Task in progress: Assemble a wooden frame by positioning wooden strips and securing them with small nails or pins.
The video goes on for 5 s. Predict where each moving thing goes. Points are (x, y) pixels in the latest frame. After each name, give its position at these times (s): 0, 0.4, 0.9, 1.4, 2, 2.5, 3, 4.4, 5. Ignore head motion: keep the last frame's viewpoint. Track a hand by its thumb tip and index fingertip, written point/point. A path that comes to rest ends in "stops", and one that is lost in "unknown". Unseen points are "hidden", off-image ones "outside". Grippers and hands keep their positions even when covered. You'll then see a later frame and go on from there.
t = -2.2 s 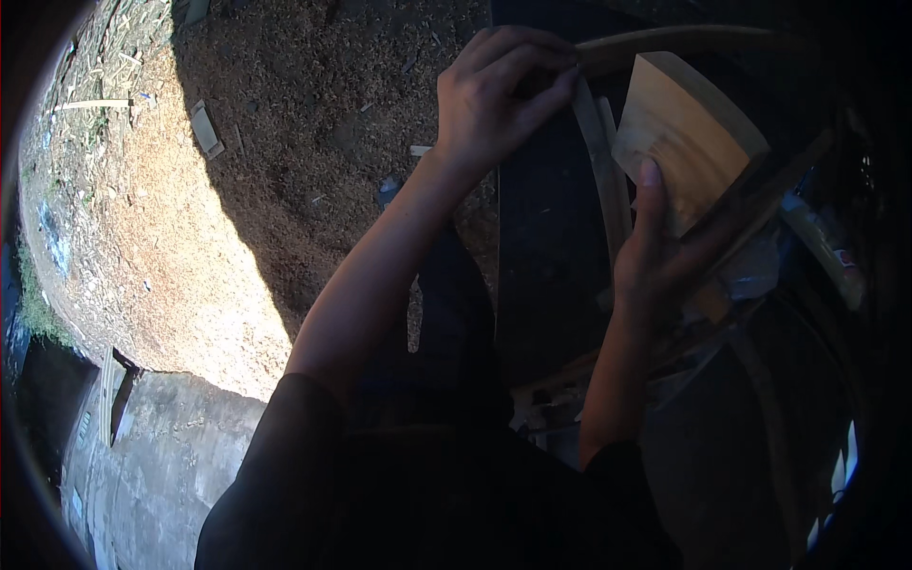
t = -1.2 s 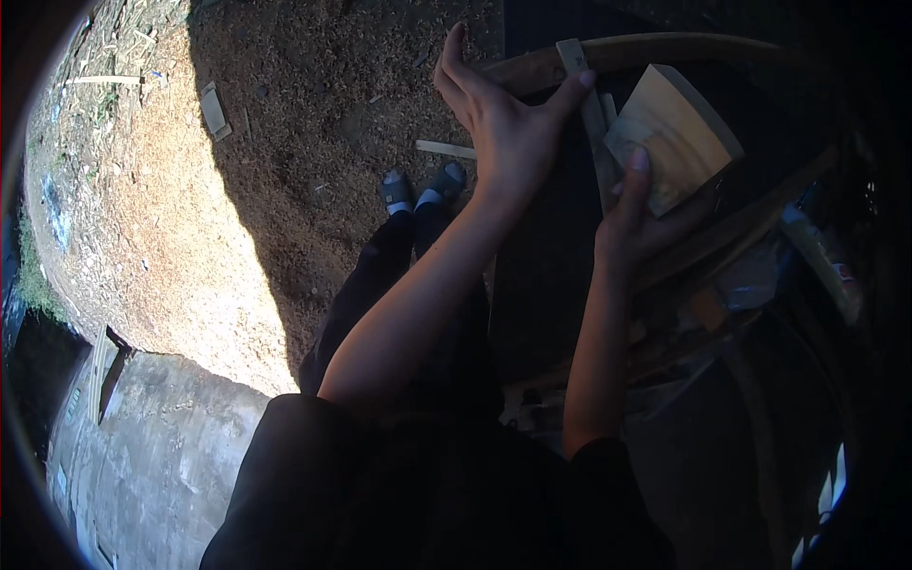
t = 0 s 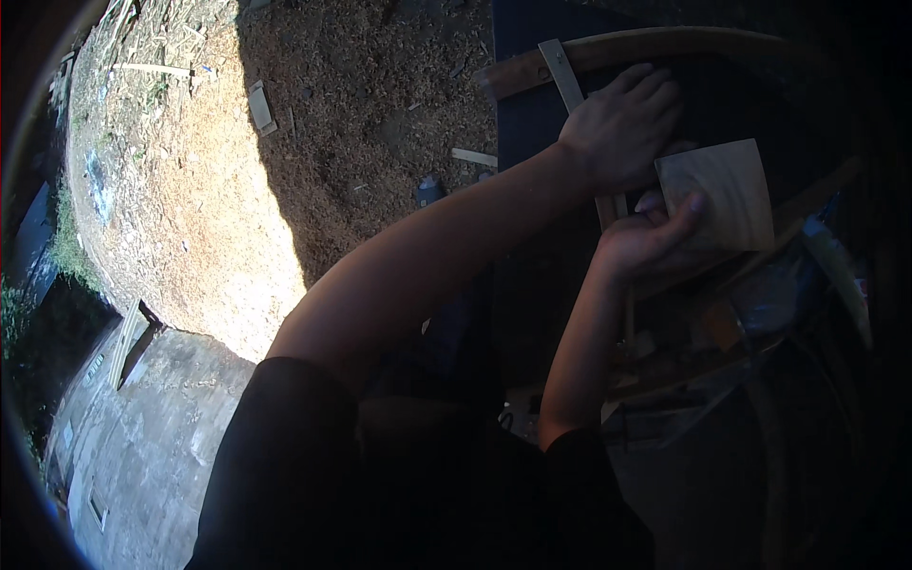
thick wooden block: (717, 195) (643, 51) (619, 55) (616, 51) (686, 40) (678, 36) (702, 30) (600, 69) (753, 84)
thin pale wooden strip: (623, 208) (624, 229) stops
wooden frame of two curved rails and a crosspiece: (598, 178) (610, 205) (613, 211) (610, 206) (609, 200) (611, 203) stops
left hand: (679, 154)/(686, 107) (696, 168)/(696, 106) (693, 185)/(685, 118) (692, 181)/(686, 110) (695, 180)/(699, 111) (696, 180)/(700, 109) (697, 179)/(702, 109) (680, 183)/(681, 121) (691, 185)/(703, 118)
right hand: (701, 190)/(737, 206) (645, 108)/(696, 38) (645, 82)/(631, 26) (680, 146)/outside (739, 107)/(721, 34) (726, 70)/(713, 7) (736, 68)/(734, 23) (661, 92)/(638, 27) (740, 87)/(723, 10)

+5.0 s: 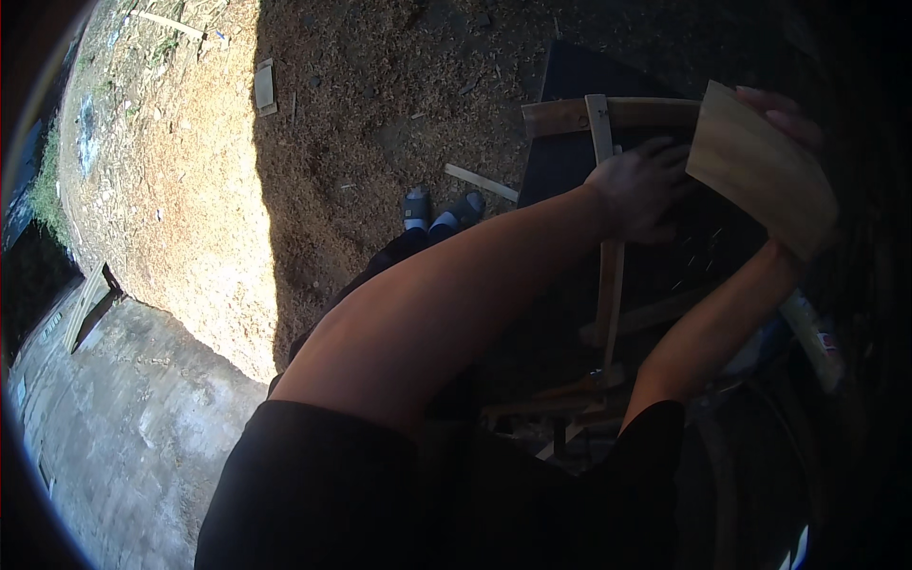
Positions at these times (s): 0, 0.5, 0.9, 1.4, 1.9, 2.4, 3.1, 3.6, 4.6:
thick wooden block: (760, 168) (783, 178) (662, 276) (522, 306) (478, 200) (510, 102) (523, 97) (542, 124) (517, 161)
thin pale wooden strip: (618, 264) (620, 270) (621, 223) (625, 299) (603, 278) (556, 163) hidden hidden hidden
wooden frame of two curved rails and a crosspiece: (607, 245) (609, 246) (609, 210) (600, 219) (589, 224) (545, 198) (532, 201) (521, 211) (531, 215)
left hand: (680, 234)/(700, 178) (684, 236)/(699, 188) (694, 210)/(716, 196) (598, 247)/(617, 281) (532, 226)/(531, 259) (530, 288)/(532, 296) (527, 287)/(527, 298) (515, 292)/(517, 301) (520, 290)/(521, 304)
right hand: (749, 167)/(753, 106) (744, 201)/(791, 196) (647, 286)/(657, 280) (501, 303)/(512, 329) (457, 174)/(476, 236) (525, 36)/(474, 108) (532, 48)/(490, 102) (581, 50)/(499, 106) (527, 82)/(498, 147)

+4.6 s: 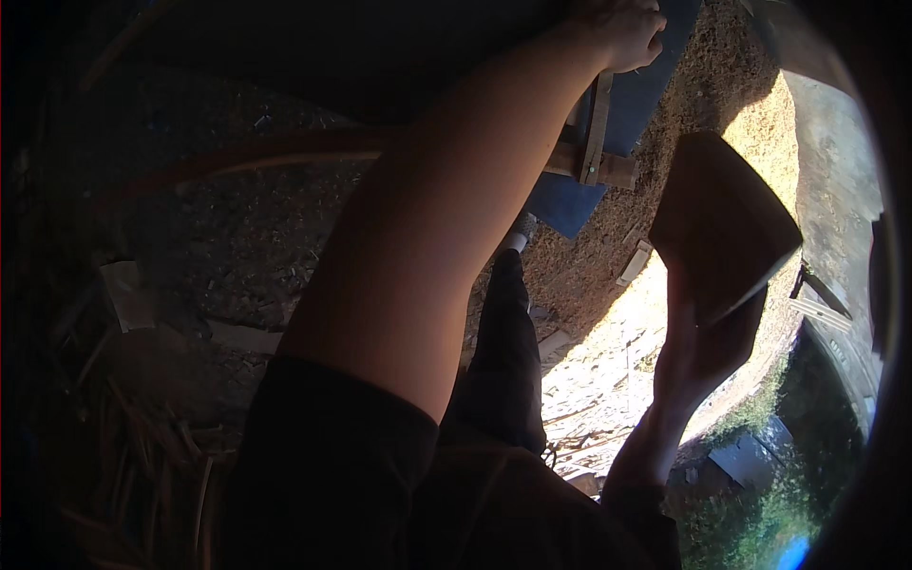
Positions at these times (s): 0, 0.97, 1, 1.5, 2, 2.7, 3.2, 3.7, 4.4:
thick wooden block: (722, 225) (614, 213) (613, 212) (747, 219) (608, 212) (695, 31) outside outside outside
thin pale wooden strip: hidden (576, 106) (566, 102) (573, 105) outside outside outside outside outside
wooden frame of two curved rails and a crosspiece: (606, 78) (604, 79) (595, 74) (600, 83) (591, 68) (591, 58) (598, 43) (591, 49) (606, 44)
left hand: (665, 41)/(659, 22) (662, 40)/(655, 24) (658, 39)/(651, 23) (662, 41)/(657, 22) (649, 47)/(651, 33) (641, 24)/outside (617, 11)/outside (613, 11)/outside (560, 4)/outside
right hand: (684, 264)/(730, 245) (630, 264)/(667, 248) (605, 254)/(644, 237) (711, 249)/(733, 236) (605, 251)/(636, 245) (696, 51)/(710, 54) outside outside outside

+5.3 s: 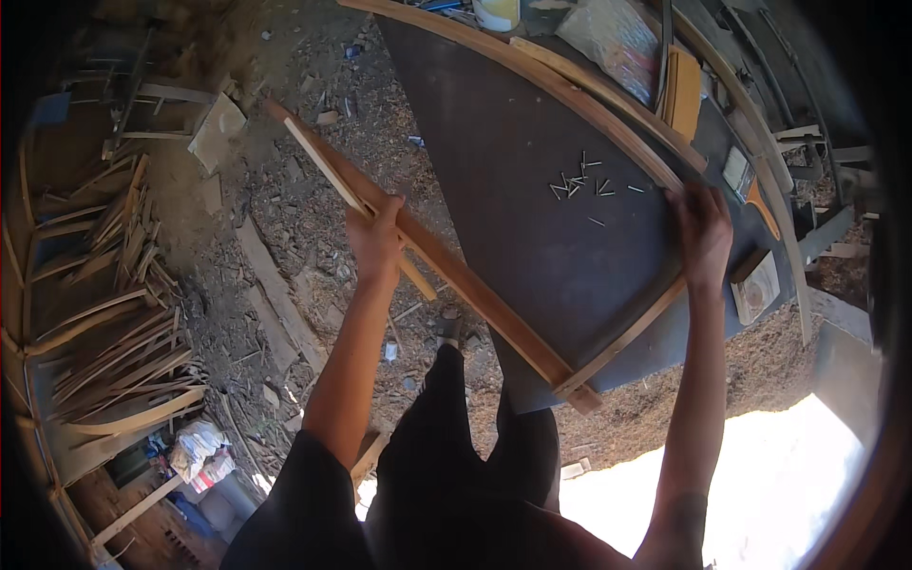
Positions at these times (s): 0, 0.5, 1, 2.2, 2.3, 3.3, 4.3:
thin pale wooden strip: (356, 207) (353, 235) (348, 239) (587, 215) (587, 216) (567, 226) (594, 252)
left hand: (406, 193)/(384, 192) (385, 209)/(376, 216) (368, 213)/(369, 227) (600, 218)/(591, 223) (597, 225)/(587, 228) (574, 239)/(581, 204) (602, 268)/(604, 233)
right hand: (680, 195)/(693, 184) (672, 178)/(687, 166) (689, 241)/(739, 236) (657, 234)/(721, 235) (657, 235)/(721, 235) (668, 235)/(725, 232) (658, 233)/(721, 234)

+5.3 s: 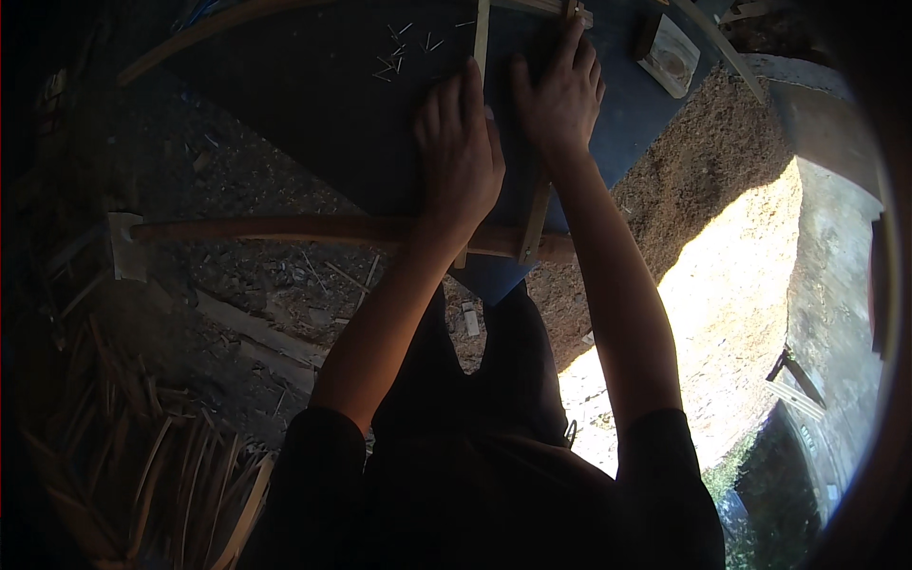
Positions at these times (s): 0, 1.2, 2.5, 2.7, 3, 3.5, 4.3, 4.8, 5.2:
thin pale wooden strip: (477, 93) (466, 101) (468, 112) (467, 112) (469, 109) (476, 105) (508, 113) stops
left hand: (495, 114)/(475, 65) (478, 124)/(475, 66) (479, 123)/(476, 64) (478, 123)/(475, 65) (480, 122)/(478, 64) (488, 121)/(482, 64) (516, 131)/(512, 71) stops
right hand: (518, 59)/(589, 22) (537, 75)/(576, 28) (539, 73)/(580, 28) unknown

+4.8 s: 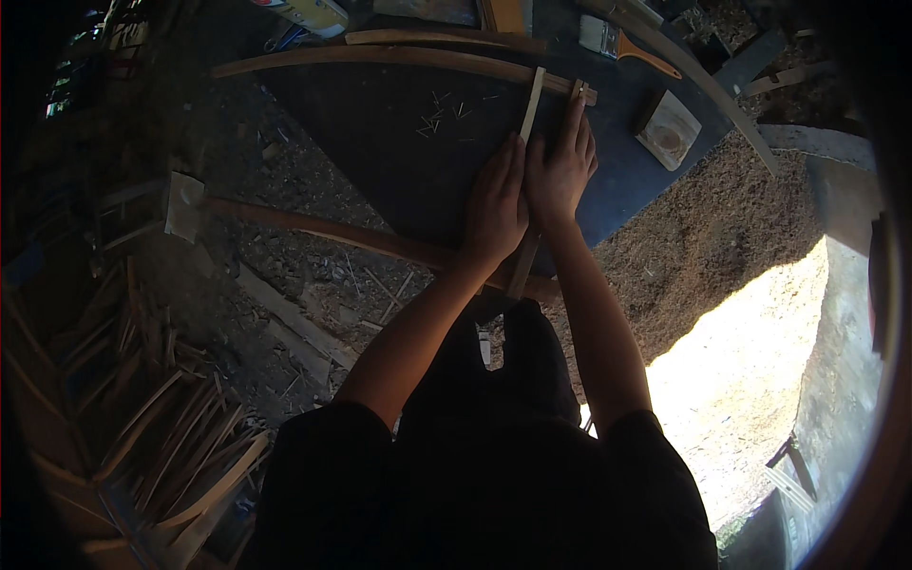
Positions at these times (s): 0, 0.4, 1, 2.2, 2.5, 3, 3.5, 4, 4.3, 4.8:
thin pale wooden strip: (516, 171) (517, 171) (520, 173) (523, 171) (523, 170) (533, 175) (535, 177) (536, 177) (529, 176) (530, 174)
left hand: (527, 189)/(522, 139) (525, 190)/(523, 140) (528, 190)/(525, 140) (537, 198)/(530, 143) (540, 191)/(530, 141) (548, 192)/(541, 142) (542, 187)/(542, 144) stops
right hand: (541, 135)/(590, 101) (542, 138)/(590, 102) (546, 138)/(590, 102) (538, 141)/(595, 106) (547, 132)/(593, 100) (564, 135)/(588, 104) (573, 138)/(594, 108) (558, 140)/(591, 110) stops

